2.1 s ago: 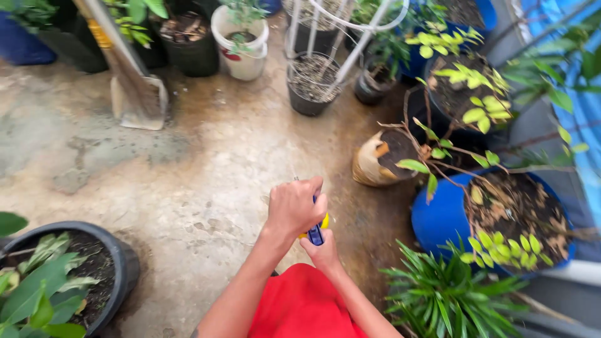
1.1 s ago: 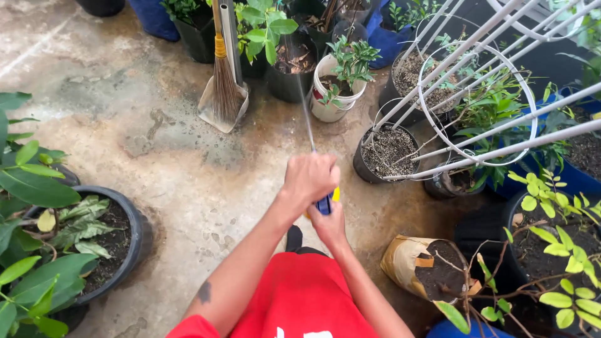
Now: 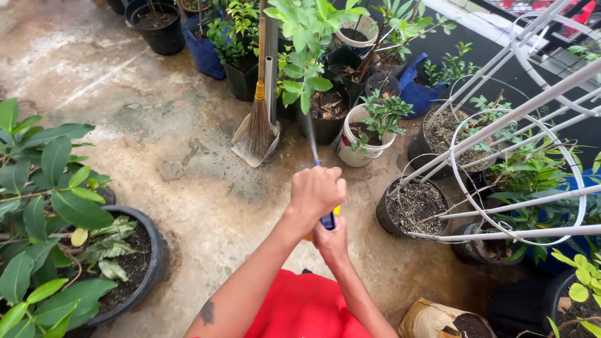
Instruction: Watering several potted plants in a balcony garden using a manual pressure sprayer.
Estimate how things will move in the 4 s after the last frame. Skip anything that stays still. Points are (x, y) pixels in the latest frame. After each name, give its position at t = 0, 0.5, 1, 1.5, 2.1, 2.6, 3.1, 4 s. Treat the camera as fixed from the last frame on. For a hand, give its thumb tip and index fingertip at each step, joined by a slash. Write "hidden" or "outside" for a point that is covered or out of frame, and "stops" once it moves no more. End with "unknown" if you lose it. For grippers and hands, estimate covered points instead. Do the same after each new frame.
yellow and blue pressure sprayer: (326, 217) (335, 214) (354, 178) (341, 173) (341, 163) (340, 166) (338, 159) (355, 174)
left hand: (338, 177)/(333, 183) (360, 167)/(350, 172) (374, 153)/(365, 159) (370, 157)/(358, 163) (365, 139)/(357, 144) (366, 147)/(355, 155) (373, 161)/(359, 168) (391, 172)/(378, 173)
right hand: (311, 217)/(315, 230) (316, 223)/(320, 231) (330, 190)/(337, 177) (311, 191)/(328, 169) (315, 178)/(322, 165) (310, 183)/(321, 166) (314, 188)/(330, 167) (324, 192)/(341, 174)

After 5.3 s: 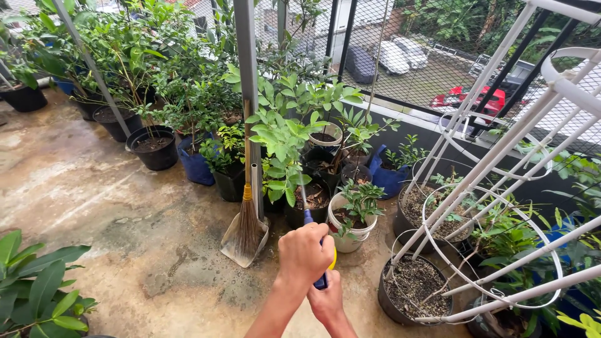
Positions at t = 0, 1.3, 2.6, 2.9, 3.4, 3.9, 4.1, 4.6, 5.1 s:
yellow and blue pressure sprayer: (320, 261) (274, 294) (223, 275) (239, 242) (267, 204) (278, 209) (264, 198) (245, 198) (257, 195)
left hand: (328, 235)/(322, 241) (265, 253)/(261, 264) (216, 237)/(215, 244) (245, 209)/(239, 217) (299, 185)/(290, 198) (286, 176)/(282, 188) (274, 162)/(271, 174) (299, 169)/(289, 180) (305, 167)/(296, 178)
right hand: (302, 280)/(307, 286) (265, 304)/(268, 312) (220, 285)/(225, 294) (228, 253)/(233, 251) (250, 223)/(253, 204) (258, 226)/(260, 221) (247, 218)/(252, 219) (239, 221)/(244, 195) (249, 218)/(255, 194)

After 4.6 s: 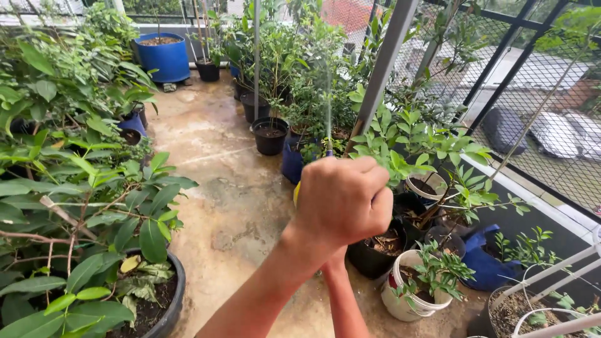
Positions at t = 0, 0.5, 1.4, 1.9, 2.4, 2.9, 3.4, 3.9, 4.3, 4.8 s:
yellow and blue pressure sprayer: (321, 197) (333, 200) (356, 204) (351, 205) (329, 203) (331, 216) (353, 202) (309, 156) (289, 154) (295, 147)
left hand: (382, 187)/(369, 193) (389, 187)/(375, 194) (416, 202)/(404, 208) (400, 200)/(383, 207) (370, 198)/(361, 206) (356, 185)/(350, 194) (389, 178)/(377, 187) (325, 131)/(317, 139) (298, 129)/(294, 136) (307, 124)/(301, 132)
right hand: (307, 218)/(321, 198) (316, 221)/(331, 203) (332, 226)/(352, 208) (328, 230)/(350, 211) (319, 235)/(327, 222) (310, 229)/(313, 229) (328, 228)/(342, 210) (292, 184)/(308, 170) (274, 172)/(285, 162) (283, 170)/(290, 160)

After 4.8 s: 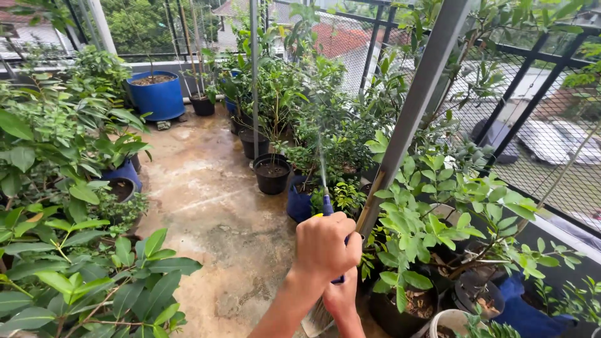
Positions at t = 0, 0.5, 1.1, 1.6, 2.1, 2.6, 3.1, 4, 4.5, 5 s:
yellow and blue pressure sprayer: (332, 246) (351, 258) (374, 257) (321, 199) (281, 179) (281, 170) (295, 154) (310, 160) (307, 161) (297, 156)
left hand: (352, 228)/(344, 237) (382, 228)/(373, 237) (398, 226)/(388, 235) (332, 182)/(327, 188) (286, 154)/(282, 160) (290, 144)/(287, 150) (304, 118)/(299, 127) (319, 124)/(315, 131) (313, 133)/(310, 141) (307, 126)/(303, 133)
right hand: (313, 268)/(320, 252) (328, 274)/(331, 261) (348, 270)/(349, 260) (310, 226)/(312, 219) (270, 195)/(273, 198) (272, 185)/(275, 193) (281, 169)/(287, 163) (300, 178)/(302, 184) (297, 176)/(299, 181) (289, 169)/(293, 178)

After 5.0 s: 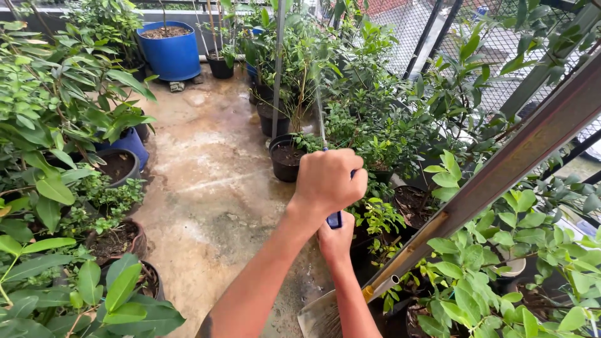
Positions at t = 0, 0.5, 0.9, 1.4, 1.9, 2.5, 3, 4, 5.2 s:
yellow and blue pressure sprayer: (332, 203) (323, 217) (329, 220) (320, 227) (310, 237) (311, 237) (267, 192) (257, 153) (248, 96)
left hand: (358, 167)/(349, 176) (360, 161)/(351, 166) (354, 167)/(352, 170) (333, 181)/(329, 187) (332, 173)/(329, 178) (337, 179)/(335, 184) (285, 144)/(280, 149) (262, 125)/(265, 129) (244, 73)/(243, 78)
right hand: (315, 210)/(320, 226) (317, 226)/(319, 240) (321, 221)/(322, 236) (309, 223)/(312, 238) (303, 243)/(305, 256) (301, 248)/(305, 262) (265, 205)/(268, 218) (254, 153)/(256, 159) (241, 109)/(244, 115)

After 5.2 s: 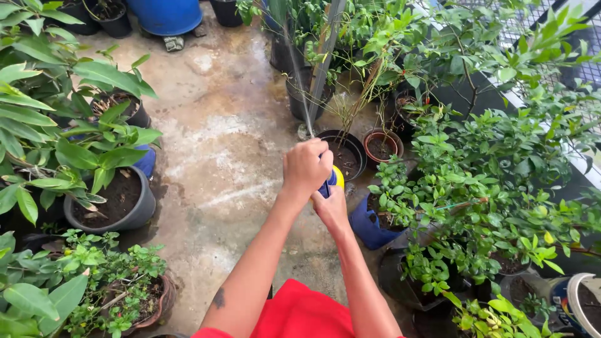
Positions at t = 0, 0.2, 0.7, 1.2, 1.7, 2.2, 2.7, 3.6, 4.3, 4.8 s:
yellow and blue pressure sprayer: (327, 180) (321, 183) (312, 174) (306, 160) (285, 133) (293, 79) (294, 56) (268, 54) (280, 31) (286, 45)
left hand: (327, 150)/(323, 156) (323, 153)/(319, 159) (326, 122)/(321, 128) (307, 134)/(302, 141) (287, 91)/(285, 98) (301, 26)/(299, 33) (294, 17)/(291, 24) (275, 16)/(275, 22) outside (289, 14)/(286, 22)
right hand: (310, 190)/(315, 201) (307, 187)/(311, 200) (302, 181)/(305, 195) (292, 169)/(295, 178) (278, 146)/(279, 159) (287, 95)/(289, 105) (285, 76)/(287, 85) (265, 61)/(267, 71) (276, 50)/(276, 61) (279, 56)/(278, 64)

